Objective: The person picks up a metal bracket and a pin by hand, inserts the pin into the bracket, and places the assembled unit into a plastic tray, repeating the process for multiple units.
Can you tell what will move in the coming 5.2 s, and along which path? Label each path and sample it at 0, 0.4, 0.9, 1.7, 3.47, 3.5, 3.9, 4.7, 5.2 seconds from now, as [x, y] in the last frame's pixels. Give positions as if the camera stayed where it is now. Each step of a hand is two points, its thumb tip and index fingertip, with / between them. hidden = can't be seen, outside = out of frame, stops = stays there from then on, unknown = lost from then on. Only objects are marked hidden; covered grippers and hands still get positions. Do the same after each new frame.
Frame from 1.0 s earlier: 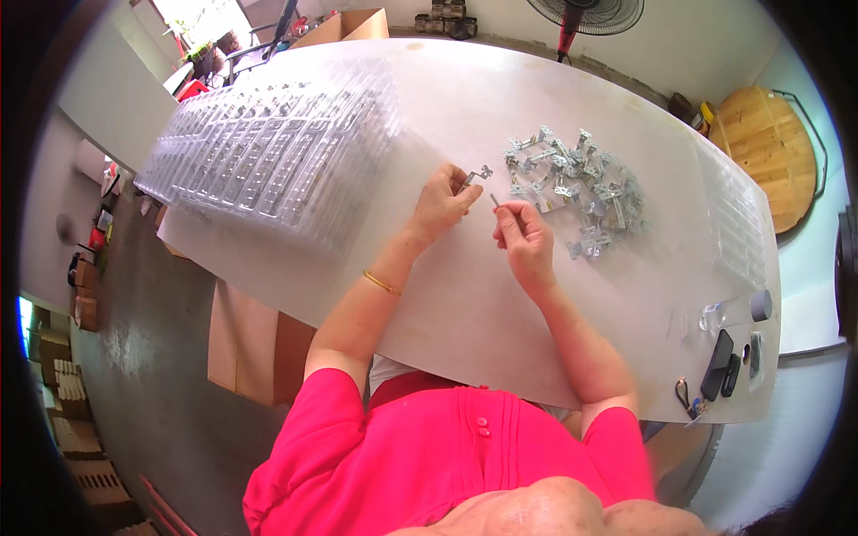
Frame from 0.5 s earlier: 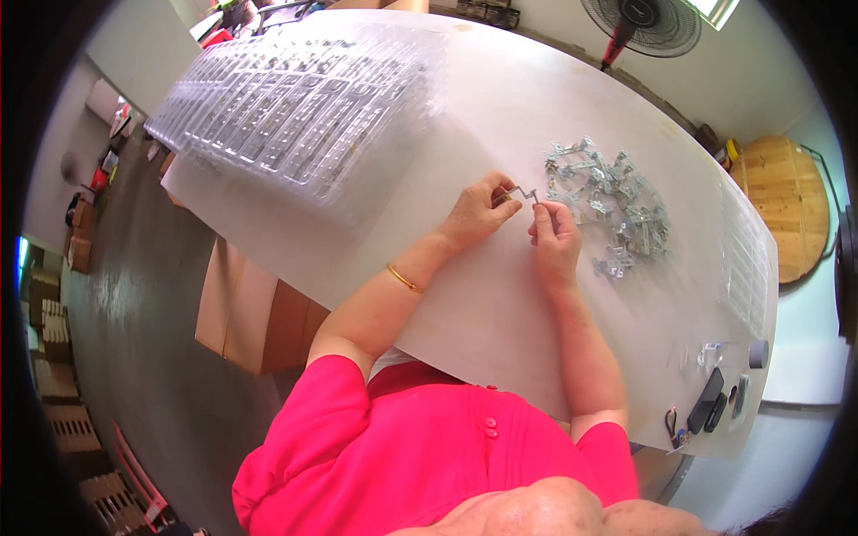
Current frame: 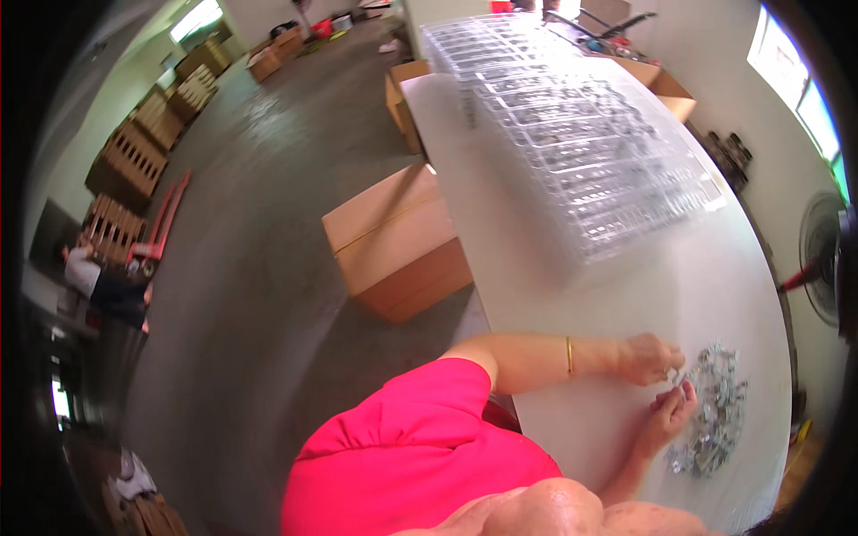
silver metal bracket: [676, 374] [686, 372] [688, 367] [669, 353] [665, 364] [666, 362] [671, 350] [666, 354] [661, 356]
left hand: [661, 379]/[667, 369] [663, 383]/[667, 374] [677, 373]/[682, 362] [660, 360]/[663, 350] [666, 352]/[674, 350] [670, 343]/[679, 344] [671, 340]/[682, 344] [665, 348]/[652, 360] [659, 358]/[648, 358]
right hand: [677, 388]/[680, 379] [686, 385]/[685, 380] [685, 401]/[684, 395] [665, 382]/[665, 377] [671, 382]/[671, 381] [674, 383]/[674, 381] [674, 382]/[669, 376] [666, 376]/[661, 373] [667, 377]/[668, 373]

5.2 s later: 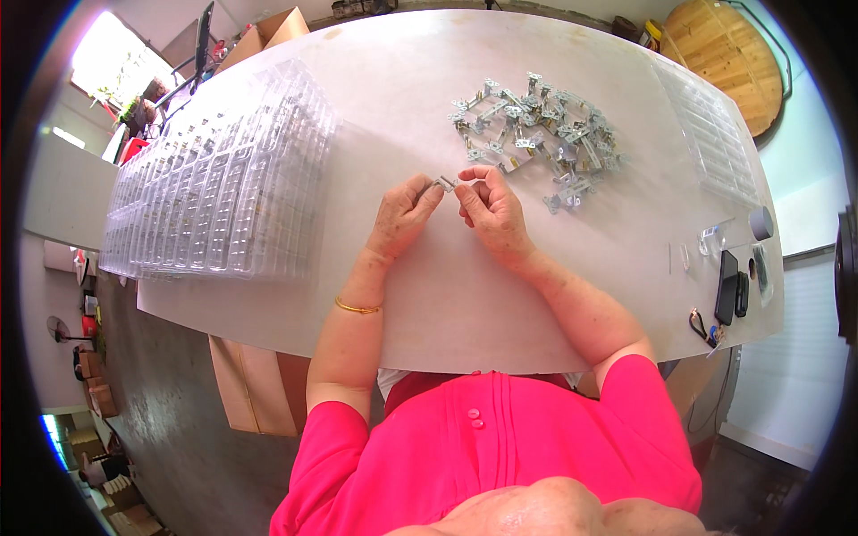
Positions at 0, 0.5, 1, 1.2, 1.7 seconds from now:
small metal pin: [449, 182] [457, 179] [471, 166] [455, 176] [453, 180]
left hand: [438, 187]/[435, 198] [449, 197]/[439, 202] [428, 178]/[433, 197] [419, 174]/[426, 192] [425, 178]/[430, 198]
right hand: [459, 187]/[460, 183] [460, 188]/[462, 185] [472, 173]/[471, 176] [460, 184]/[460, 186] [459, 186]/[459, 188]

